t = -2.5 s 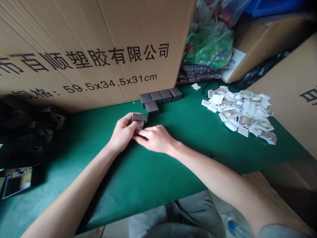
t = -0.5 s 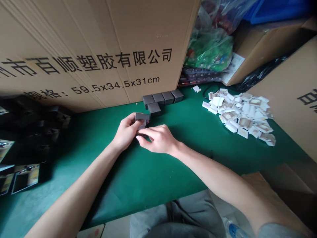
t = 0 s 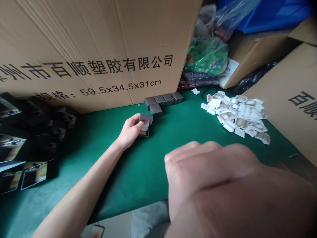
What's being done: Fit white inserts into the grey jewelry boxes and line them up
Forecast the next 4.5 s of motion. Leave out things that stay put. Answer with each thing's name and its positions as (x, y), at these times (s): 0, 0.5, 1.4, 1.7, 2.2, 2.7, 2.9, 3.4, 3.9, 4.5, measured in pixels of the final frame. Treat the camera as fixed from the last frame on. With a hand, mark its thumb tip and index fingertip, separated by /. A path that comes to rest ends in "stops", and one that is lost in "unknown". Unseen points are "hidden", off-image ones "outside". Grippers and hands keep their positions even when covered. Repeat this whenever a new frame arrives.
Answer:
small white insert: hidden hidden (190, 109) (189, 110) (195, 109) (162, 110) (159, 114) (157, 114) (147, 118) (145, 121)
left hand: (149, 119)/(150, 119) (150, 120)/(150, 120) (149, 118)/(151, 119) (149, 118)/(150, 120) (149, 118)/(151, 119) (147, 117)/(148, 117) (144, 116)/(147, 116) (139, 109)/(147, 115) (141, 110)/(150, 115) (143, 112)/(151, 115)

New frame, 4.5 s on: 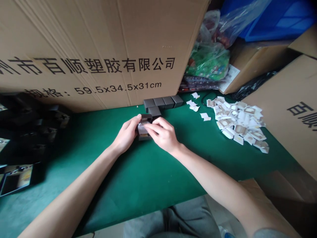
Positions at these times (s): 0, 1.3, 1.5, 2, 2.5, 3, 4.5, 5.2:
left hand: (141, 115)/(149, 118) (145, 118)/(147, 122) (145, 118)/(146, 124) (146, 119)/(146, 126) (148, 123)/(149, 126) stops
right hand: (148, 127)/(143, 128) (149, 123)/(148, 114) (150, 121)/(148, 115) (150, 121)/(148, 118) stops

